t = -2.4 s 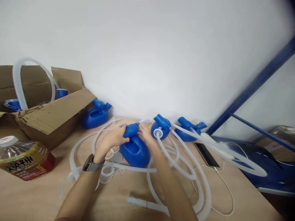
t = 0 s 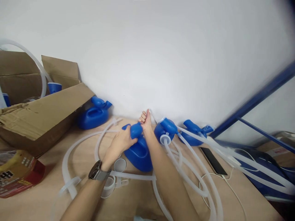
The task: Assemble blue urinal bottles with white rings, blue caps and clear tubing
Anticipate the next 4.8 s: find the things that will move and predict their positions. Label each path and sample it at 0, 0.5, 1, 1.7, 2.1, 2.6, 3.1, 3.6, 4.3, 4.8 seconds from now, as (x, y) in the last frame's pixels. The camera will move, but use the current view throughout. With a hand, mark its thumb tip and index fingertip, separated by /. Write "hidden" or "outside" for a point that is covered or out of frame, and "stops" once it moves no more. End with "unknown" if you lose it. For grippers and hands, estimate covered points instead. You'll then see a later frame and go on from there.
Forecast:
blue urinal bottle: (140, 156) (140, 156) (140, 156) (140, 156) (140, 156) (147, 155) (157, 170) outside outside (157, 150)
blue funnel cap: (136, 131) (136, 128) (136, 128) (137, 128) (115, 149) (114, 152) (108, 152) (113, 163) outside (168, 116)
clear tube with bluish tip: (164, 209) (167, 211) (162, 208) outside stops
left hand: (135, 138)/(131, 130) (133, 136)/(131, 128) (135, 135)/(130, 126) (136, 135)/(132, 126) (117, 155)/(114, 141) (115, 156)/(108, 140) (109, 151)/(101, 142) (114, 161)/(104, 151) outside/(163, 204) (103, 146)/(102, 143)
right hand: (147, 110)/(144, 114) (141, 105)/(140, 107) (147, 104)/(144, 105) (143, 128)/(143, 123) (143, 127)/(141, 124) (144, 141)/(145, 132) (151, 153)/(150, 141) (193, 213)/(191, 197) outside/(186, 204) (165, 137)/(170, 125)

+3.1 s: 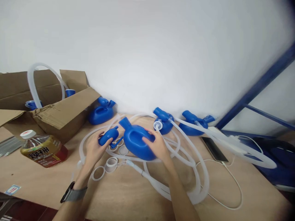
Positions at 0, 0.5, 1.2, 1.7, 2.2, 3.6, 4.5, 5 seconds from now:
blue urinal bottle: (139, 142) (166, 179) (166, 191) (137, 127) (121, 109) (119, 113) (128, 116) (128, 116)
blue funnel cap: (109, 136) (113, 142) (159, 167) (147, 102) (118, 94) (117, 100) (124, 103) (124, 103)
clear tube with bluish tip: (161, 188) (161, 188) (161, 188) (161, 188) (161, 188) (161, 188) (151, 171) (166, 188)
clear tube with lid connector: (121, 157) (121, 157) (121, 157) (121, 157) (103, 149) (106, 144) (105, 147) (110, 164)
left hand: (111, 137)/(105, 131) (114, 142)/(107, 137) (155, 209)/(137, 158) (108, 136)/(107, 134) (94, 129)/(92, 127) (98, 129)/(93, 126) (99, 126)/(97, 125) unknown
right hand: (144, 137)/(144, 129) (175, 180)/(176, 170) (167, 185)/(168, 172) (150, 121)/(158, 113) (125, 104)/(128, 101) (125, 108)/(124, 106) (148, 180)/(143, 156) (166, 189)/(167, 166)

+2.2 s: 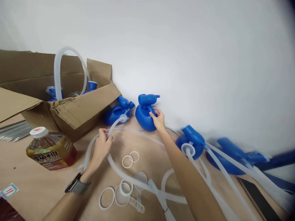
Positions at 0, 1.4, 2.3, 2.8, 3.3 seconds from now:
blue urinal bottle: (146, 118) (138, 119) (148, 124) stops
blue funnel cap: (148, 99) (142, 106) (149, 110) stops
clear tube with bluish tip: (168, 214) (168, 214) outside outside outside
clear tube with lid connector: (121, 174) (126, 165) (131, 181) outside hidden
left hand: (110, 136)/(108, 132) (115, 137)/(110, 130) (118, 134)/(116, 131) unknown
right hand: (150, 112)/(152, 108) (146, 115)/(144, 111) outside/(174, 200) outside/(201, 220) (218, 191)/(209, 184)

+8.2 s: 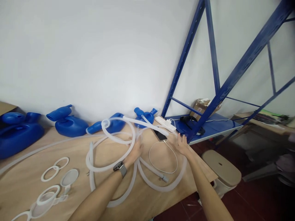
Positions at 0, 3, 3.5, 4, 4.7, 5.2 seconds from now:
clear tube with bluish tip: (115, 202) (115, 202) (115, 202) (159, 179) stops
clear tube with lid connector: (173, 185) (177, 159) stops
clear tube with lid connector: (48, 147) (203, 169) (198, 170) (185, 163) (175, 164) (175, 164)
clear tube with lid connector: (108, 168) (108, 168) (108, 168) (108, 168) (108, 168) (100, 186)
left hand: (142, 143)/(141, 133) (100, 202)/(105, 186) (142, 147)/(140, 142) (137, 164)/(139, 161) (55, 203)/(52, 184) (85, 152)/(86, 140)

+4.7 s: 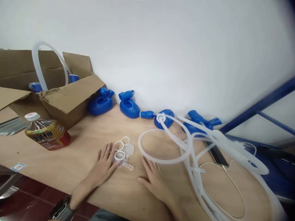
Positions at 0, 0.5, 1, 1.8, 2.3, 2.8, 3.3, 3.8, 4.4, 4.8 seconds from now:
blue urinal bottle: (165, 120) (165, 120) (165, 120) (166, 135) (168, 134) stops
blue funnel cap: (147, 114) (147, 114) (147, 114) (147, 114) (147, 114) (147, 114) (147, 114) (159, 99) (151, 115) (151, 114)
clear tube with lid connector: (165, 161) (160, 178) (149, 173) (136, 150) (139, 153) (138, 152) (136, 158) (141, 158) (150, 185) (146, 187)
left hand: (116, 161)/(116, 146) (143, 137)/(143, 125) (161, 126)/(161, 119) (162, 124)/(161, 121) (150, 105)/(153, 109) (134, 92)/(132, 95) (122, 113)/(120, 112) (128, 113)/(126, 107) (144, 117)/(155, 110) (145, 117)/(154, 109)
right hand: (141, 176)/(143, 156) (162, 173)/(155, 174) (159, 181)/(149, 175) (163, 128)/(165, 123) (161, 128)/(165, 123) (162, 127)/(165, 122) (159, 117)/(161, 119) (160, 107)/(160, 105) (158, 129)/(156, 123) (162, 124)/(157, 120)

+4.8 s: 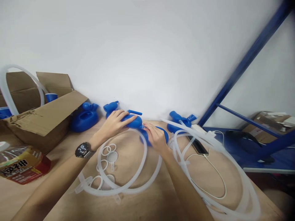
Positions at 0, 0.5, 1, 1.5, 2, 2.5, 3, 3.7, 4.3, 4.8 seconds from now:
blue funnel cap: (133, 122) (133, 123) (133, 125) (133, 124) (134, 126) (137, 128) (138, 128) (138, 127) (137, 132) (114, 138)
clear tube with lid connector: (136, 190) (135, 189) (135, 189) (137, 199) (135, 199) (139, 204) (139, 204) (136, 212) outside outside
left hand: (129, 125)/(136, 117) (130, 124)/(138, 119) (131, 128)/(136, 119) (131, 129)/(136, 119) (131, 128)/(136, 120) (135, 133)/(139, 122) (132, 130)/(138, 124) (133, 128)/(138, 122) (127, 132)/(136, 130) (113, 144)/(113, 129)
right hand: (145, 129)/(140, 126) (145, 125)/(142, 128) (141, 131)/(140, 123) (140, 130)/(140, 123) (147, 128)/(145, 128) (142, 133)/(143, 125) (141, 135)/(140, 124) (142, 132)/(144, 123) (145, 141)/(143, 129) (139, 170)/(137, 150)

